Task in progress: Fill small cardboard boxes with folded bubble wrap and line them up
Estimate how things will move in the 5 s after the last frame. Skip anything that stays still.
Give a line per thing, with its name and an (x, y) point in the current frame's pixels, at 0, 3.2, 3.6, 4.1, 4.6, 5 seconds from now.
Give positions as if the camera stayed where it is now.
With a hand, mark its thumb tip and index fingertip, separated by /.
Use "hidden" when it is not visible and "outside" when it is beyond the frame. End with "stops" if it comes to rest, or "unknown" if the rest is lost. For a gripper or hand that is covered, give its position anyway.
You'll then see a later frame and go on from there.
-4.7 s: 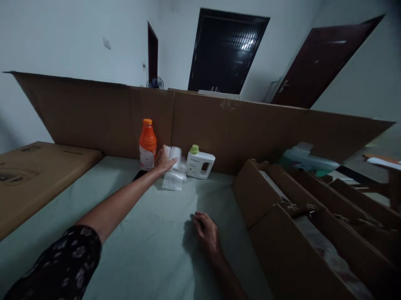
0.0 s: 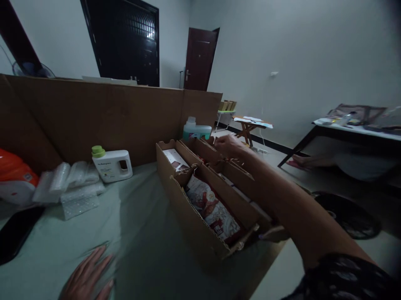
small open cardboard box with snack packets: (216, 152) hidden (126, 212) (122, 214) (115, 218) (103, 223)

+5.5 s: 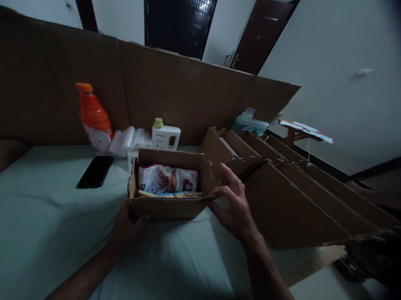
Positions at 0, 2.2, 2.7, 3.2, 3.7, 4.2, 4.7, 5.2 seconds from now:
small open cardboard box with snack packets: (170, 187) (190, 184) (182, 189) (160, 178) (138, 167) (135, 171) stops
strip of clear bubble wrap: (128, 137) (92, 161) (120, 254) (131, 225) (122, 214) (98, 221) (128, 247) (116, 269)
left hand: (147, 211)/(137, 202) (74, 158)/(81, 160) (110, 235)/(117, 235) (117, 214)/(121, 215) (107, 207)/(111, 206) (78, 217)/(77, 219) (88, 249)/(95, 242) (125, 288)/(135, 245)
right hand: (208, 195)/(210, 194) (206, 187)/(204, 182) (205, 194)/(204, 199) unknown

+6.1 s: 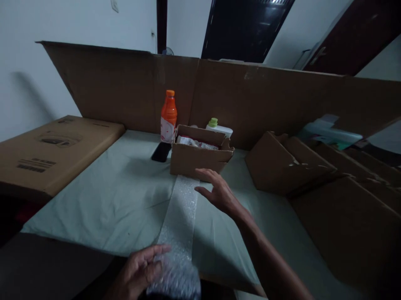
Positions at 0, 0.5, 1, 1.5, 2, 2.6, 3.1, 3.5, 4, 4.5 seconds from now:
strip of clear bubble wrap: (179, 233) (180, 218) (181, 211) (181, 208) (182, 210) (184, 214) (179, 224) (178, 218) (171, 224) (184, 224)
left hand: (157, 260)/(168, 246) (166, 239)/(171, 226) (162, 220)/(162, 227) (161, 223)/(165, 216) (168, 224)/(174, 218) (171, 221)/(177, 211) (168, 230)/(176, 218) (165, 222)/(164, 208) (178, 233)/(180, 218) (180, 236)/(185, 219)
right hand: (197, 190)/(193, 174) (188, 235)/(184, 219) (194, 224)/(196, 206) (185, 236)/(181, 235) (191, 240)/(187, 230) (194, 235)/(191, 222) (194, 236)/(190, 225) (190, 228)/(182, 218) (181, 254)/(180, 229) (191, 225)/(191, 219)

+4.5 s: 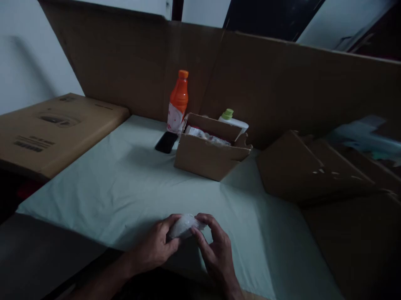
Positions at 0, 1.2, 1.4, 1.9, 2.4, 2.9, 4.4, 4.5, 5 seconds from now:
small open cardboard box with snack packets: (209, 149) (215, 146) (214, 147) (210, 147) (210, 148) (211, 148) (156, 165) (131, 154) (59, 105)
strip of clear bubble wrap: (186, 226) (221, 153) (226, 142) (204, 147) (205, 144) (205, 144) (205, 144) (205, 144) hidden
left hand: (180, 237)/(188, 219) (185, 160)/(194, 164) (185, 160)/(194, 164) (185, 159)/(196, 160) (187, 147)/(194, 135) (188, 155)/(185, 138) (127, 203)/(102, 163) (107, 190)/(75, 157) (67, 131)/(15, 110)

